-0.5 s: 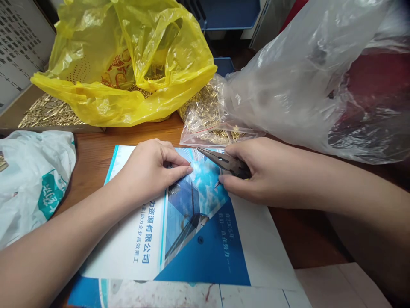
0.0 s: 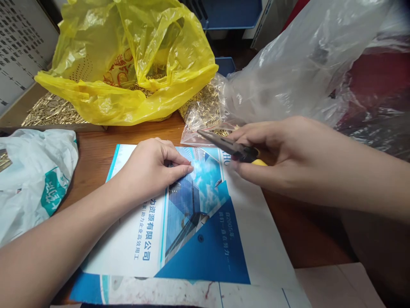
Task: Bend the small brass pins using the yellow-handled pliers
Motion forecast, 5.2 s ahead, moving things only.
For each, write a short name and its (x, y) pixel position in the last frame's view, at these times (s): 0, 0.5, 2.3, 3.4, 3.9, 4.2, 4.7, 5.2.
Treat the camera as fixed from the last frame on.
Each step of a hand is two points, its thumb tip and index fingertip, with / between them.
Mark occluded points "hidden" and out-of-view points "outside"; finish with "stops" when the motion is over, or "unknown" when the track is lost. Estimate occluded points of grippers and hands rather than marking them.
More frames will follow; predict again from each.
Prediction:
yellow-handled needle-nose pliers: (231, 162) (228, 160) hidden (220, 155) stops
small brass pin: (192, 165) (190, 164) hidden (174, 148) (171, 146) (170, 150) (173, 160) (184, 165)
left hand: (191, 168)/(192, 172) (191, 169)/(191, 173) (190, 169)/(187, 174) (189, 143)/(180, 156) (179, 143)/(179, 154) (182, 143)/(182, 154) (185, 162)/(187, 153) (191, 171)/(184, 161)

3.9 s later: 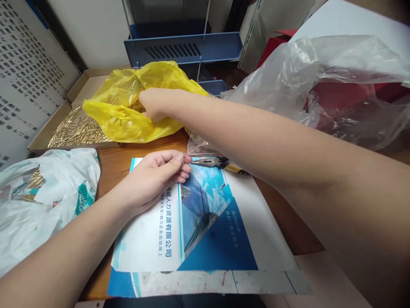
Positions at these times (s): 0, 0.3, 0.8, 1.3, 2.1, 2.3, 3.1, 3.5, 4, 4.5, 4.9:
small brass pin: (184, 158) (184, 161) (187, 169) (195, 173) (199, 182) (201, 184) stops
left hand: (190, 155)/(191, 164) (193, 155)/(194, 164) (197, 170)/(197, 163) (202, 177)/(194, 169) (202, 185)/(209, 187) (202, 183)/(210, 187) (199, 184)/(201, 188) stops
right hand: (143, 118)/(144, 110) (147, 116)/(147, 111) (152, 112)/(155, 108) (187, 130)/(199, 140) (186, 182)/(213, 192) (187, 183)/(215, 194) (207, 184)/(220, 193) (207, 183)/(215, 194) (207, 184)/(222, 191) stops

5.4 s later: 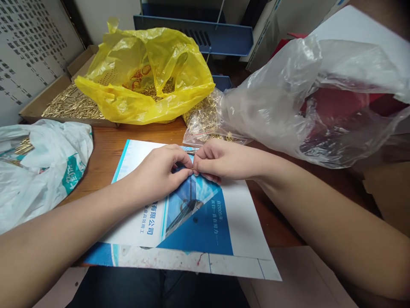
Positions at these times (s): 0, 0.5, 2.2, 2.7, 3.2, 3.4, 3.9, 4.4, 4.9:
small brass pin: (193, 170) (192, 161) hidden hidden hidden hidden hidden hidden hidden
left hand: (191, 170)/(193, 173) (186, 161)/(188, 166) (83, 93)/(76, 98) (170, 130)/(165, 137) (167, 134)/(160, 143) (175, 141)/(169, 148) (186, 154)/(188, 151) (195, 170)/(191, 172) (190, 173)/(185, 179)
right hand: (194, 171)/(206, 179) (193, 162)/(200, 172) (277, 101)/(282, 110) unknown

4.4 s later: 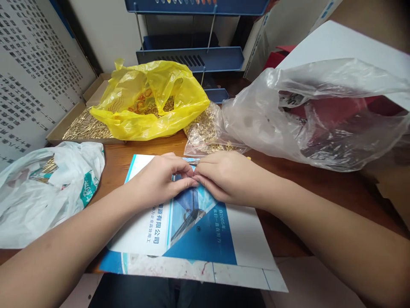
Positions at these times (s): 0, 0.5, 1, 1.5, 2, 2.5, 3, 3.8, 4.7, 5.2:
left hand: (196, 181)/(192, 183) (191, 183)/(186, 190) (193, 182)/(192, 185) (194, 183)/(193, 185) (196, 184)/(189, 189) (195, 184)/(188, 188) (193, 185)/(187, 188) (195, 182)/(186, 189) (195, 179)/(183, 186) (197, 182)/(188, 186)
right hand: (196, 177)/(200, 182) (191, 177)/(207, 184) (218, 147)/(219, 152) (221, 152)/(221, 154) (190, 170)/(192, 174) (189, 173)/(191, 179) (189, 176)/(191, 184) (191, 173)/(192, 181) (190, 169)/(187, 176) (190, 171)/(188, 177)

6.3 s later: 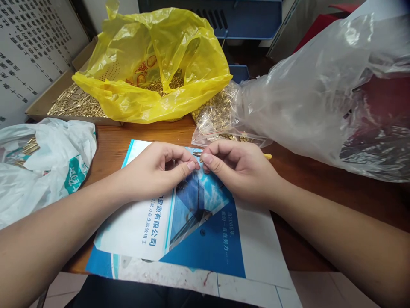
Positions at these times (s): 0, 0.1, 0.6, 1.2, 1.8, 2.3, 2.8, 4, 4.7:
small brass pin: (198, 165) (197, 166) (199, 165) (199, 166) (197, 158) (194, 150) (196, 152) (196, 153) (197, 156)
left hand: (199, 165)/(194, 178) (199, 166)/(193, 178) (201, 171)/(194, 180) (201, 172)/(193, 181) (202, 161)/(191, 173) (200, 151)/(191, 165) (196, 150)/(190, 167) (201, 153)/(193, 170) (196, 155)/(191, 170)
right hand: (201, 159)/(204, 168) (201, 160)/(203, 169) (199, 161)/(203, 172) (199, 161)/(203, 173) (197, 153)/(198, 162) (198, 150)/(193, 157) (197, 149)/(195, 158) (194, 149)/(196, 162) (195, 153)/(196, 164)

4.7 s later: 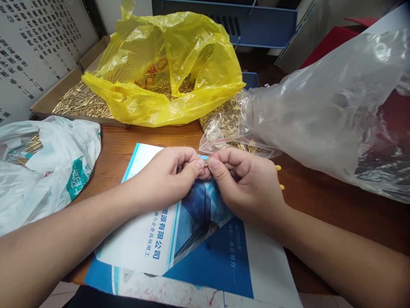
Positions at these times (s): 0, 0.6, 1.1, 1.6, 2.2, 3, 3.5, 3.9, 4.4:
yellow-handled needle-nose pliers: (278, 169) (278, 169) (278, 169) (278, 169) (278, 169) (240, 169) (254, 159) (231, 176) (235, 168)
small brass pin: (206, 164) (201, 158) (201, 157) (201, 157) (208, 164) (199, 170) (198, 169) (195, 169) (194, 164)
left hand: (205, 163)/(200, 179) (206, 154)/(197, 172) (215, 153)/(197, 173) (217, 156)/(199, 174) (213, 172)/(210, 177) (196, 173)/(202, 174) (195, 172)/(201, 177) (196, 174)/(194, 183) (195, 169)/(198, 167)
right hand: (205, 161)/(205, 173) (204, 158)/(201, 166) (205, 158)/(202, 164) (203, 159)/(201, 165) (212, 160)/(208, 170) (241, 180)/(243, 171) (246, 169)/(247, 161) (229, 179)/(228, 175) (227, 173)/(219, 174)

